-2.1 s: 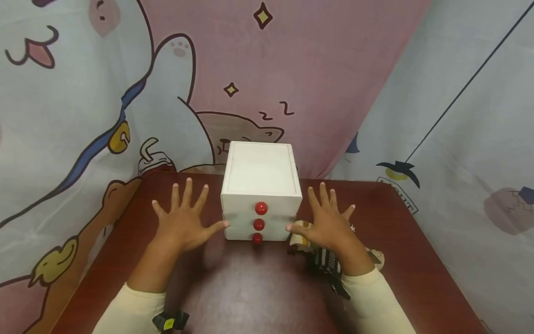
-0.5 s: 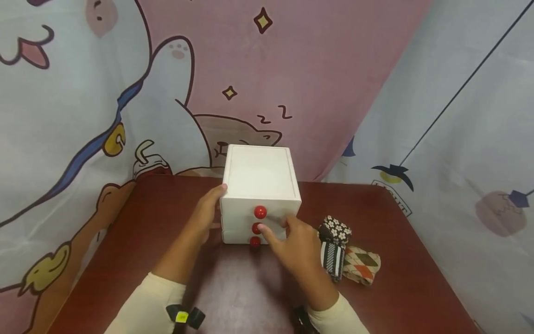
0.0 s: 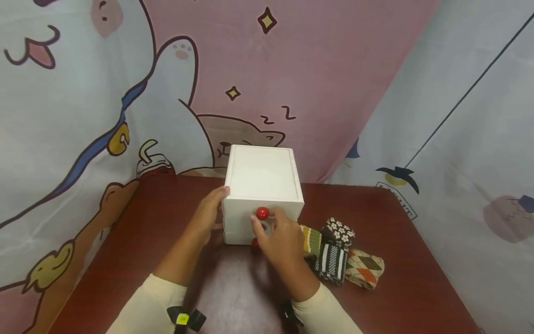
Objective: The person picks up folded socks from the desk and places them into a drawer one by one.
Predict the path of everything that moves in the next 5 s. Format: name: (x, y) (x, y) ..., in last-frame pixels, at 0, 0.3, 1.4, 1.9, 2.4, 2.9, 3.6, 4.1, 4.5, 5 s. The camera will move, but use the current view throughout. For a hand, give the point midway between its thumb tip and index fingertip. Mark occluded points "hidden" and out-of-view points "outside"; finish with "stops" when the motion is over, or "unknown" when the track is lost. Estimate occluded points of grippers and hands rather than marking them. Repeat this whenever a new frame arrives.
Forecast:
white drawer with red knob: (263, 210) (262, 210) (263, 246) stops
right hand: (266, 216) (266, 217) (269, 261) (267, 263) (285, 269) (346, 243) (367, 236) (368, 255) (364, 259) (363, 265)

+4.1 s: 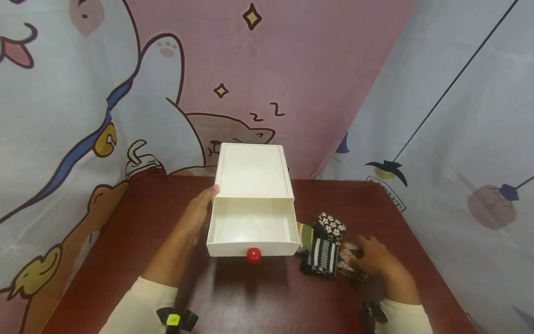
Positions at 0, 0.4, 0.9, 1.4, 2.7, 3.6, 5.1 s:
folded beige argyle socks: (351, 261) (351, 260) (353, 261) (354, 264) (365, 256) (322, 212) (229, 225)
right hand: (359, 248) (355, 252) (354, 258) (357, 260) (366, 253) (324, 205) (233, 220)

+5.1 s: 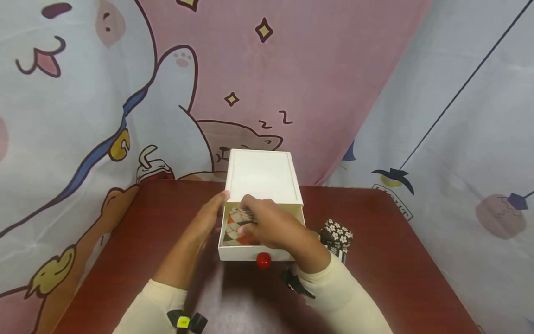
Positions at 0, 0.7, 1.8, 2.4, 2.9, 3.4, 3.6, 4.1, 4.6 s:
right hand: (244, 223) (240, 233) (257, 220) (289, 206) (311, 207) (332, 213) (341, 218) (341, 240) (341, 246)

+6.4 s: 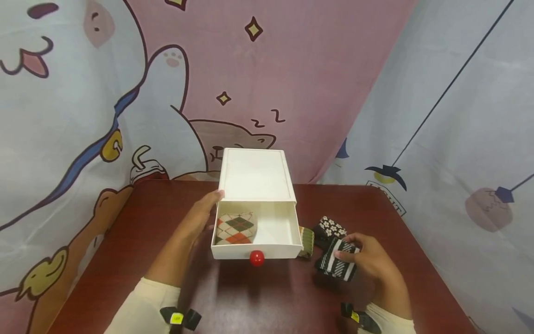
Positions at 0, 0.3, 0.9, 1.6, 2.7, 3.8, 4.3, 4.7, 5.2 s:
folded black-and-white striped socks: (338, 260) (342, 257) (344, 245) (342, 225) (289, 210) (273, 230) (268, 233) (271, 232) (272, 234)
right hand: (344, 247) (346, 245) (348, 235) (348, 211) (296, 200) (276, 217) (269, 222) (276, 220) (288, 224)

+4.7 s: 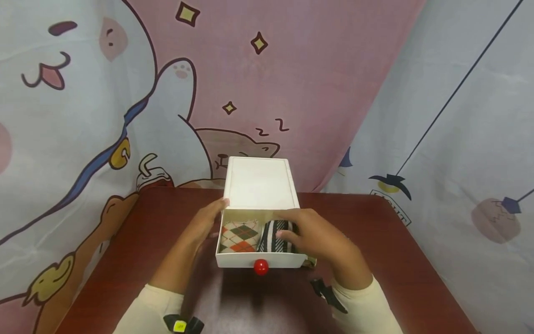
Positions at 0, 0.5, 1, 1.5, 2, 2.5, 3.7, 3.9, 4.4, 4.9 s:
white drawer with red knob: (261, 258) (261, 258) (261, 258) (261, 258) (261, 258) (262, 258) (261, 230) (261, 226) (261, 220) (261, 218)
right hand: (280, 227) (292, 231) (287, 229) (265, 258) (265, 265) (263, 267) (264, 236) (263, 231) (263, 225) (264, 222)

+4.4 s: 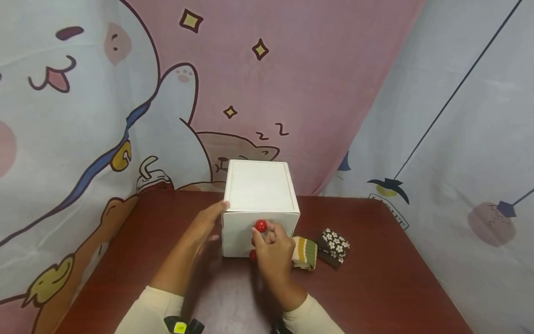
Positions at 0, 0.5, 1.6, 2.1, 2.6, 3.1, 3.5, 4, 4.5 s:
white drawer with red knob: (250, 238) (250, 238) (258, 238) (256, 241) (257, 249) (257, 263) (258, 271) stops
right hand: (263, 227) (263, 224) (260, 242) (260, 247) (259, 259) (260, 274) (261, 282) (261, 287) (288, 268)

